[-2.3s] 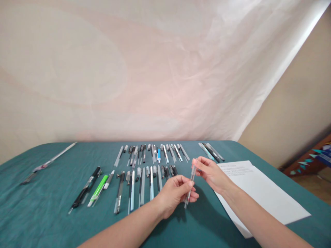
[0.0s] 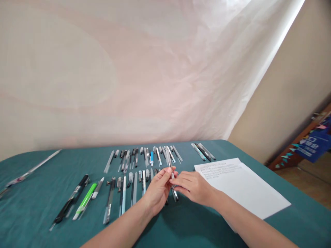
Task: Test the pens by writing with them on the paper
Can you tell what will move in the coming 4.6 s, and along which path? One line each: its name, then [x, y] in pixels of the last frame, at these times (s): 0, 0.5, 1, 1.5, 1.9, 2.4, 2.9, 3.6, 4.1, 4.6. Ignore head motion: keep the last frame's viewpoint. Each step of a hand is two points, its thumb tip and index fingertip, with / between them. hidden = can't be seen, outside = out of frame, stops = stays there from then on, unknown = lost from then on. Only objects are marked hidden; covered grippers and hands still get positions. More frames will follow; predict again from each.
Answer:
clear gel pen: [171, 175] [174, 176] [190, 174] [234, 164] [239, 170] stops
left hand: [171, 170]/[174, 169] [174, 171]/[176, 172] [186, 186]/[191, 192] [195, 212]/[197, 203] stops
right hand: [177, 190]/[171, 185] [183, 181]/[174, 172] [192, 165]/[185, 160] [222, 166]/[219, 166] [225, 171]/[226, 174] stops

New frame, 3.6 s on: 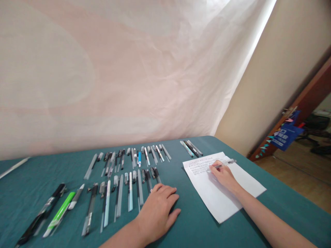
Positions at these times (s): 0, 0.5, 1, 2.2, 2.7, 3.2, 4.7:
clear gel pen: [222, 165] [221, 165] [222, 165] [223, 166] [221, 164] [222, 164] [182, 174]
right hand: [211, 167]/[213, 171] [211, 167]/[213, 170] [212, 167]/[213, 171] [212, 166]/[211, 167] [211, 166]/[213, 171] [211, 166]/[213, 171] [176, 171]/[172, 170]

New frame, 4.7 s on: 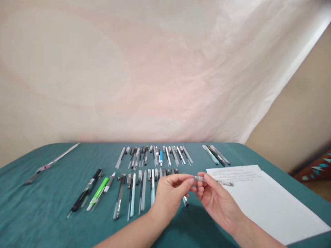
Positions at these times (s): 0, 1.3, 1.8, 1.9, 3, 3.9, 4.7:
clear gel pen: [213, 181] [219, 186] [219, 185] [219, 185] [213, 182] [217, 182] [266, 179]
left hand: [195, 180]/[196, 180] [195, 180]/[195, 184] [195, 181]/[195, 185] [195, 180]/[195, 185] [193, 183]/[193, 184] [193, 181]/[195, 183] [208, 212]/[214, 216]
right hand: [204, 177]/[201, 175] [205, 185]/[200, 179] [206, 183]/[200, 179] [206, 183]/[200, 179] [205, 179]/[198, 179] [207, 178]/[201, 176] [246, 179]/[247, 184]

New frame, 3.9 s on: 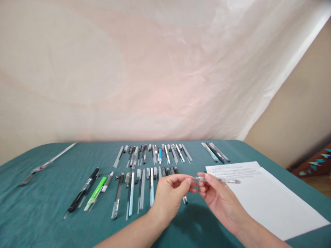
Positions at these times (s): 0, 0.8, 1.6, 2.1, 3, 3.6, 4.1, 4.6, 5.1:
clear gel pen: [217, 180] [266, 175] [259, 175] [259, 174] [260, 175] [260, 174] [260, 175] [259, 174] [261, 179]
left hand: [193, 179]/[195, 182] [208, 210]/[214, 214] [200, 208]/[206, 201] [200, 208]/[206, 202] [200, 208]/[207, 202] [200, 208]/[205, 202] [200, 209]/[206, 202] [200, 208]/[205, 201] [202, 209]/[202, 214]
right hand: [207, 176]/[201, 174] [246, 175]/[246, 181] [242, 175]/[243, 180] [244, 175]/[245, 180] [244, 175]/[246, 180] [244, 175]/[246, 180] [244, 175]/[245, 181] [243, 175]/[246, 181] [243, 175]/[237, 174]

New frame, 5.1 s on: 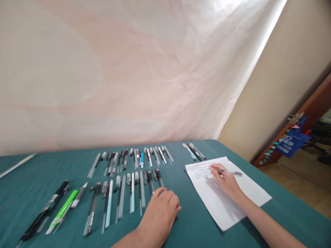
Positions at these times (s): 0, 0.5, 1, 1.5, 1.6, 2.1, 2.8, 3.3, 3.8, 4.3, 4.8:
clear gel pen: [227, 172] [177, 197] [175, 194] [174, 175] [183, 156] [198, 150] [196, 150] [193, 150] [193, 149] [192, 153] [192, 153]
clear pen barrel with black grip: [159, 178] [159, 178] [159, 178] [159, 178] [159, 178] [159, 178] [159, 178] [159, 178] [159, 178] [159, 185] [167, 181]
left hand: [179, 207]/[179, 211] [191, 233]/[190, 207] [187, 224]/[187, 206] [188, 226]/[188, 194] [185, 226]/[184, 193] [181, 220]/[183, 201] [181, 220]/[183, 205] [182, 220]/[183, 206] [172, 198]/[170, 203] [145, 171]/[148, 188] [144, 171]/[151, 176]
right hand: [213, 171]/[210, 170] [169, 184]/[170, 183] [170, 181]/[164, 174] [175, 170]/[172, 173] [183, 154]/[181, 155] [198, 148]/[198, 147] [193, 150]/[194, 150] [190, 150]/[193, 147] [190, 150]/[193, 147] [159, 189]/[159, 176] [174, 188]/[169, 180]

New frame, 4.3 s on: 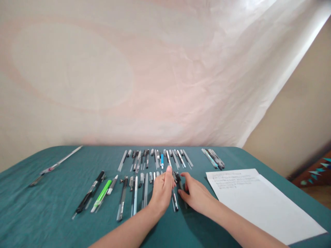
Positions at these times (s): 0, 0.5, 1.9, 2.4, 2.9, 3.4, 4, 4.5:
clear pen barrel with black grip: [180, 186] [187, 184] [178, 183] [178, 183] [177, 184] [179, 183] [185, 178] [189, 177]
thin pen refill: hidden hidden [158, 161] [158, 162] [158, 161] [171, 166] hidden hidden
left hand: [170, 170]/[173, 187] [170, 171]/[176, 176] [151, 155]/[155, 159] [153, 154]/[157, 159] [154, 154]/[157, 159] [172, 164]/[175, 167] [178, 185]/[180, 183] [181, 189]/[182, 189]
right hand: [181, 190]/[181, 177] [195, 192]/[190, 183] [185, 191]/[182, 191] [185, 191]/[182, 191] [185, 193]/[181, 194] [184, 190]/[181, 190] [185, 183]/[182, 182] [187, 179]/[184, 179]

